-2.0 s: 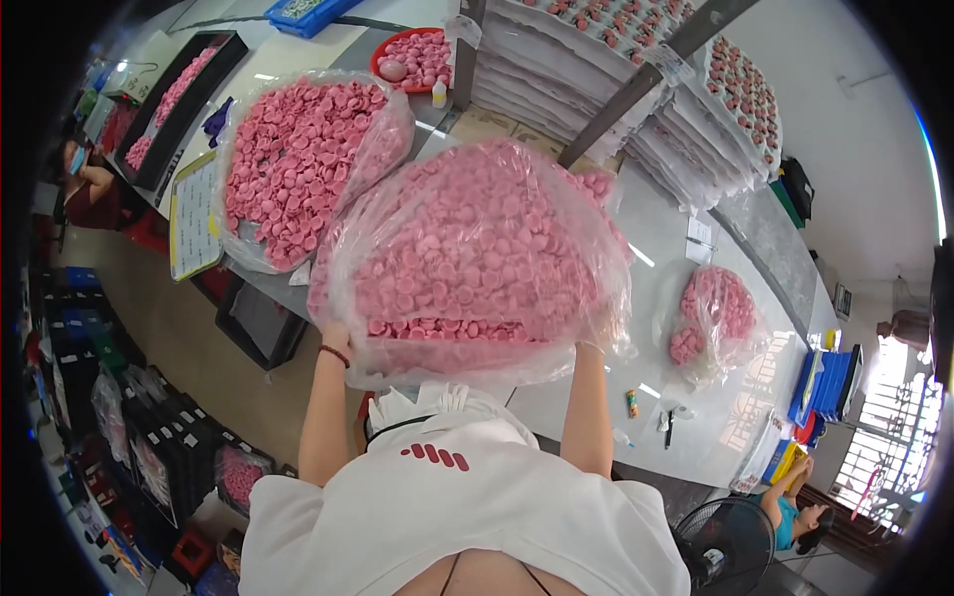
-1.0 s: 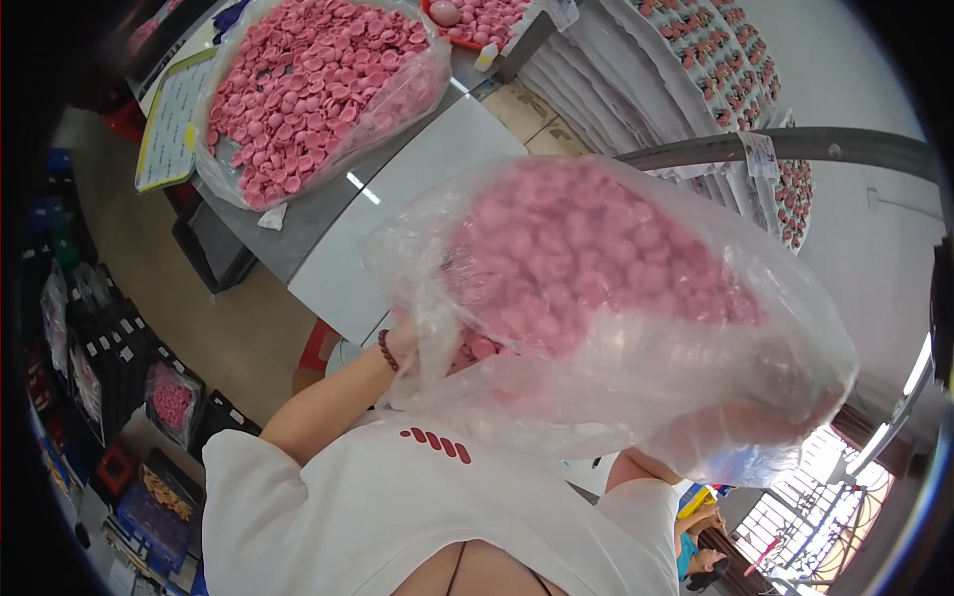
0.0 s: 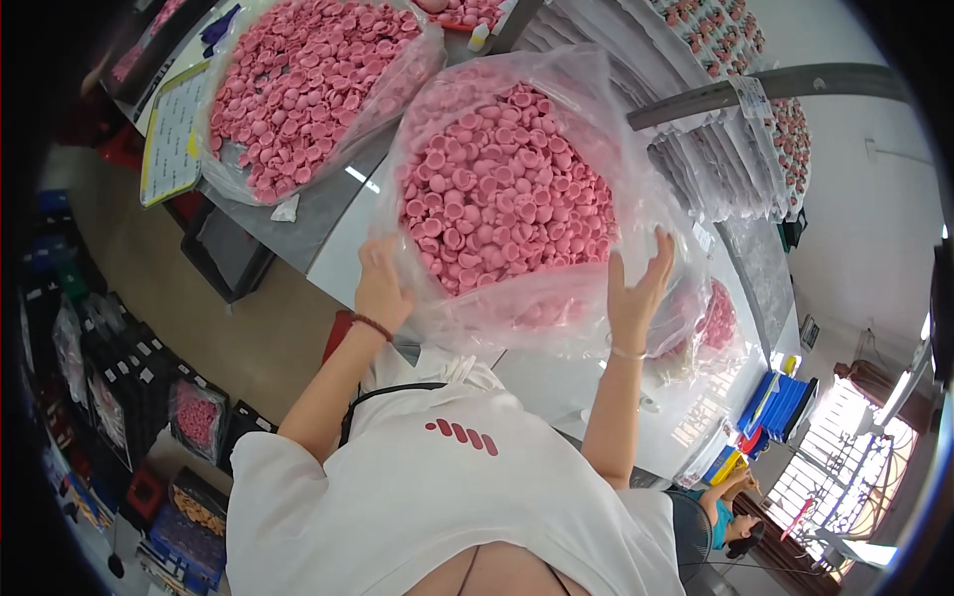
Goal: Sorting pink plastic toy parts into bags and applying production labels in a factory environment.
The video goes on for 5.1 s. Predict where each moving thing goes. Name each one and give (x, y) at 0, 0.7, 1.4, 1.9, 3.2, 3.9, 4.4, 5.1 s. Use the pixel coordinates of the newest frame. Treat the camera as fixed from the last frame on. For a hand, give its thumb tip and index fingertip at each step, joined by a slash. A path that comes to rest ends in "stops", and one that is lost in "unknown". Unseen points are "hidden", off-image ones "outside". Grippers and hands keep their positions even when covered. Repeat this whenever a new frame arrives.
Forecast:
large clear plastic bag of pink toy parts: (519, 201) (488, 215) (508, 217) (498, 222) (503, 215) stops
left hand: (395, 279)/(397, 250) (419, 352)/(428, 343) (433, 295)/(441, 288) (378, 326)/(394, 315) (408, 300)/(406, 294) (380, 278)/(386, 248) (440, 253)/(436, 193) (423, 238)/(420, 191)
right hand: (610, 252)/(657, 229) (477, 377)/(479, 366) (565, 321)/(570, 318) (483, 369)/(485, 352) (514, 355)/(526, 342) (532, 257)/(570, 247) (448, 232)/(479, 199) (452, 203)/(459, 182)

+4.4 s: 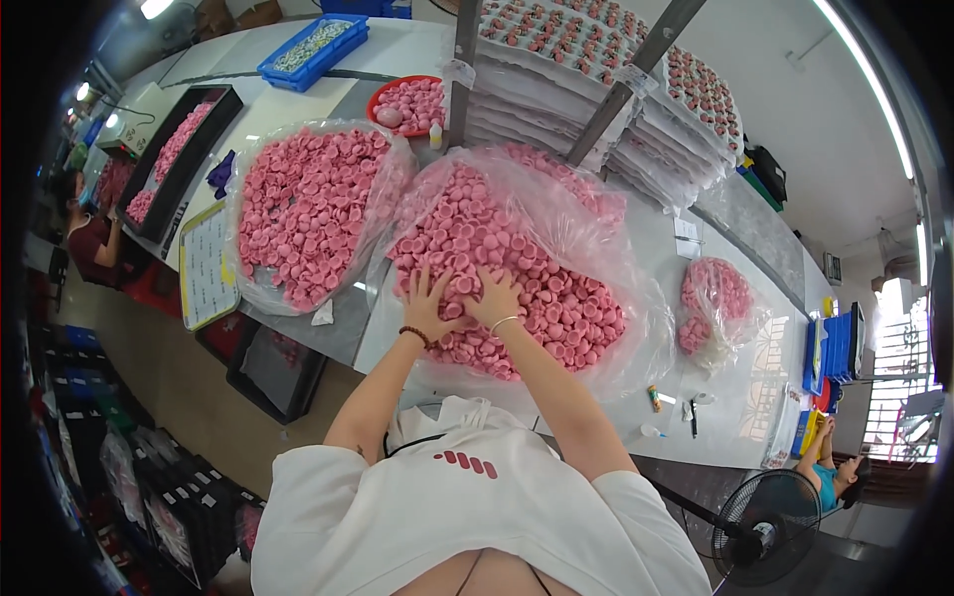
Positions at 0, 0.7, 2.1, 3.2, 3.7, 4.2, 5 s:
large clear plastic bag of pink toy parts: (511, 268) (504, 268) (519, 266) (531, 264) (524, 271) (514, 274) (508, 264)
left hand: (465, 321)/(447, 272) (447, 312)/(433, 274) (499, 242)/(526, 216) (507, 181)/(519, 176) (538, 243)/(580, 223) (551, 218)/(544, 224) (554, 219)/(570, 197)
right hand: (467, 302)/(484, 267) (461, 274)/(462, 257) (596, 296)/(630, 275) (590, 260)/(580, 270) (552, 291)/(550, 303) (626, 261)/(616, 255) (575, 234)/(570, 235)

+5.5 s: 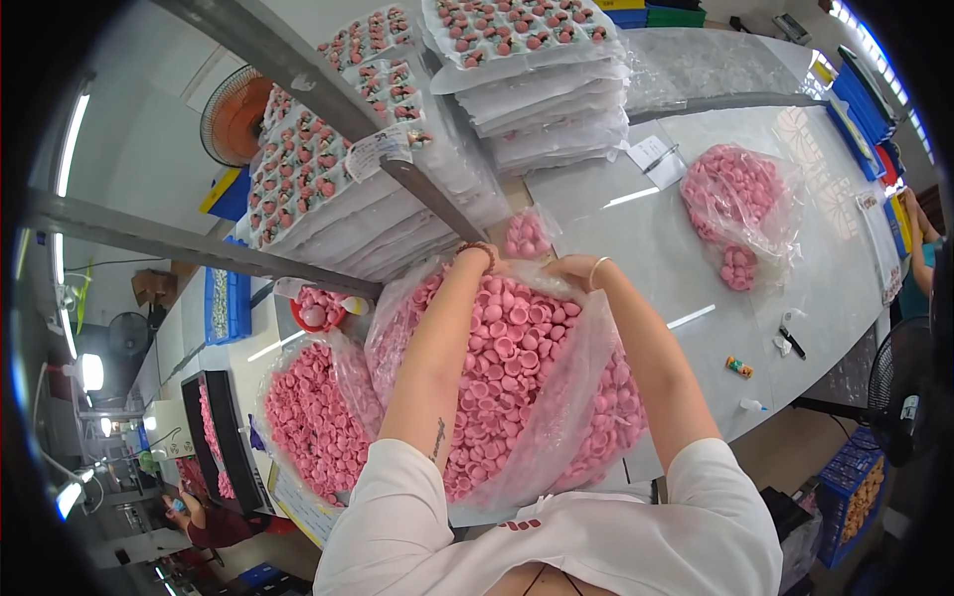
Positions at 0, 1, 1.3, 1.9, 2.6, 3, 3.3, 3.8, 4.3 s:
large clear plastic bag of pink toy parts: (504, 375) (495, 380) (492, 387) (490, 381) (486, 381) (480, 375) (492, 370) (472, 377) (463, 384)
left hand: (513, 268)/(491, 260) (499, 394)/(484, 364) (494, 402)/(468, 368) (378, 356)/(380, 358) (377, 323)/(378, 320) (374, 322)/(378, 322) (385, 305)/(387, 303) (373, 313)/(387, 322) (376, 328)/(373, 339)
right hand: (553, 277)/(547, 276) (562, 286)/(554, 269) (509, 342)/(496, 323) (413, 282)/(413, 279) (395, 293)/(389, 281) (400, 299)/(408, 298) (408, 267)/(415, 262) (404, 295)/(413, 302) (389, 313)/(398, 297)

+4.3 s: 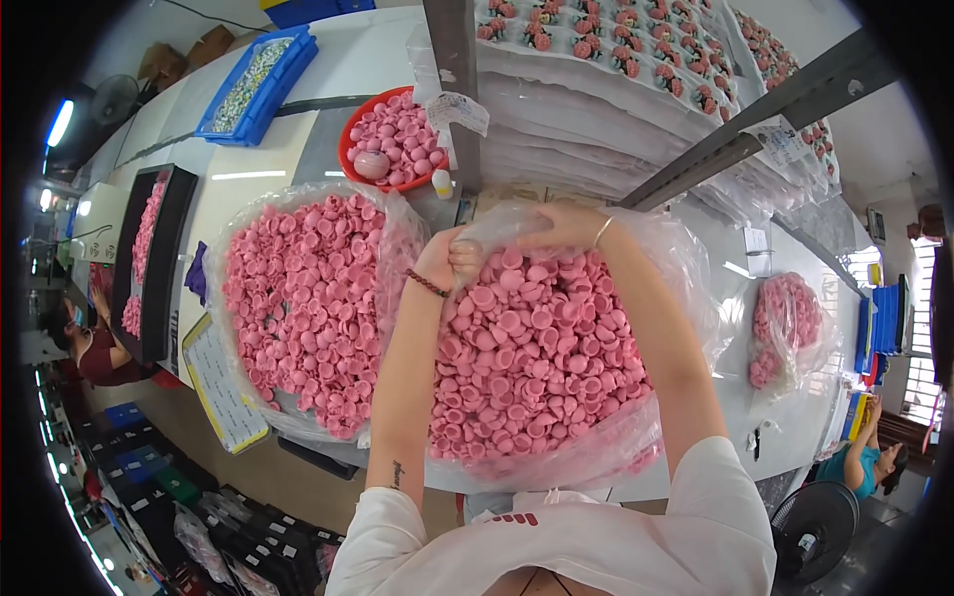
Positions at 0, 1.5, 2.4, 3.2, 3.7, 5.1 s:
large clear plastic bag of pink toy parts: (552, 346) (572, 357) (555, 353) (580, 397) (559, 357) (540, 349)
left hand: (468, 223)/(461, 234) (566, 489)/(578, 450) (592, 477)/(593, 473) (585, 462)/(589, 455) (577, 465)/(591, 450) (517, 471)/(517, 466)
right hand: (524, 224)/(526, 209) (662, 448)/(657, 417) (649, 433)/(648, 430) (660, 354)/(653, 346) (668, 393)/(661, 378) (633, 425)/(629, 410)

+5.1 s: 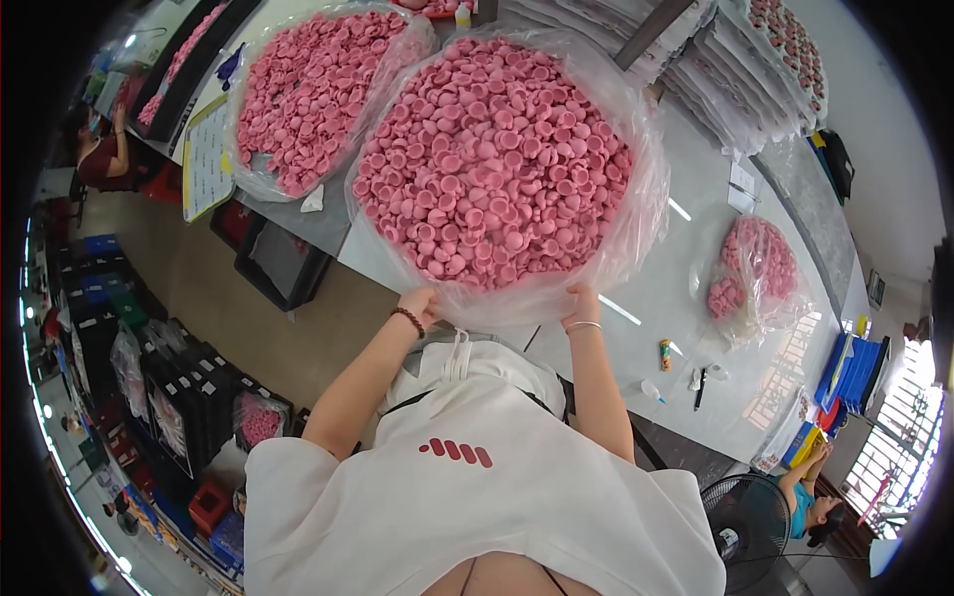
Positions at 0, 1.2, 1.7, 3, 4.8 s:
large clear plastic bag of pink toy parts: (499, 171) (513, 150) (514, 157) (515, 154) (514, 150)
left hand: (440, 289)/(443, 290) (461, 270)/(463, 263) (472, 231)/(481, 227) (446, 269)/(425, 240) (530, 264)/(534, 263)
right hand: (572, 285)/(573, 276) (623, 237)/(617, 245) (603, 273)/(606, 267) (560, 286)/(572, 256) (647, 185)/(640, 181)

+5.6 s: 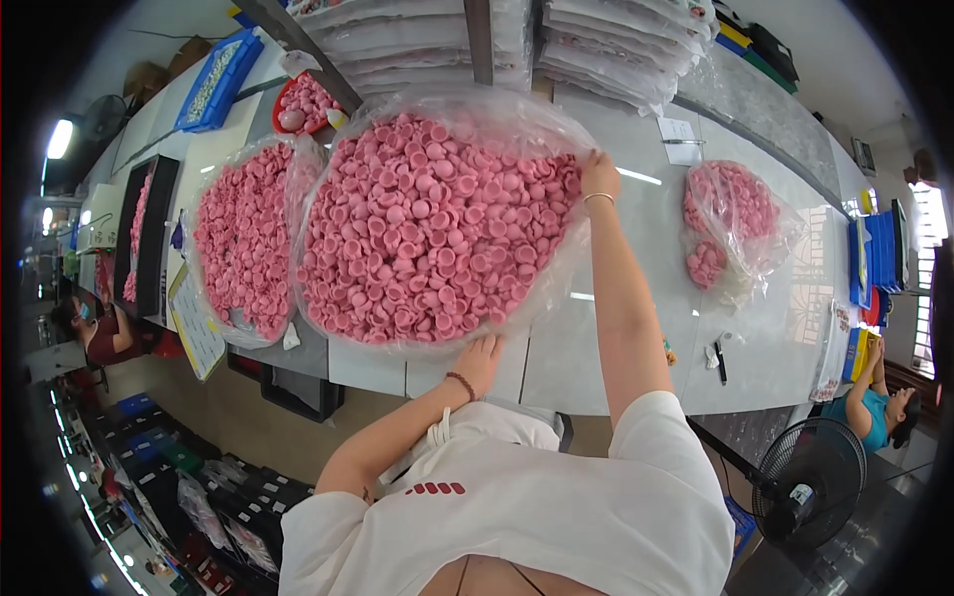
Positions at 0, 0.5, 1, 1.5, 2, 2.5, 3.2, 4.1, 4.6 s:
large clear plastic bag of pink toy parts: (440, 223) (464, 227) (457, 224) (460, 231) (451, 219) stops
left hand: (496, 360)/(504, 339) (522, 130)/(540, 117) (532, 105)/(527, 93) (496, 105)/(500, 104) (285, 279)/(286, 265) (386, 240)/(368, 215) (438, 295)/(423, 257) (366, 422)/(357, 412) (542, 557)/(540, 554)
right hand: (596, 153)/(605, 153) (615, 162)/(623, 156) (561, 111)/(571, 120) (589, 139)/(601, 118) (478, 231)/(482, 189) (382, 232)/(379, 204) (458, 225)/(465, 184) (477, 331)/(472, 294) (540, 418)/(522, 402)

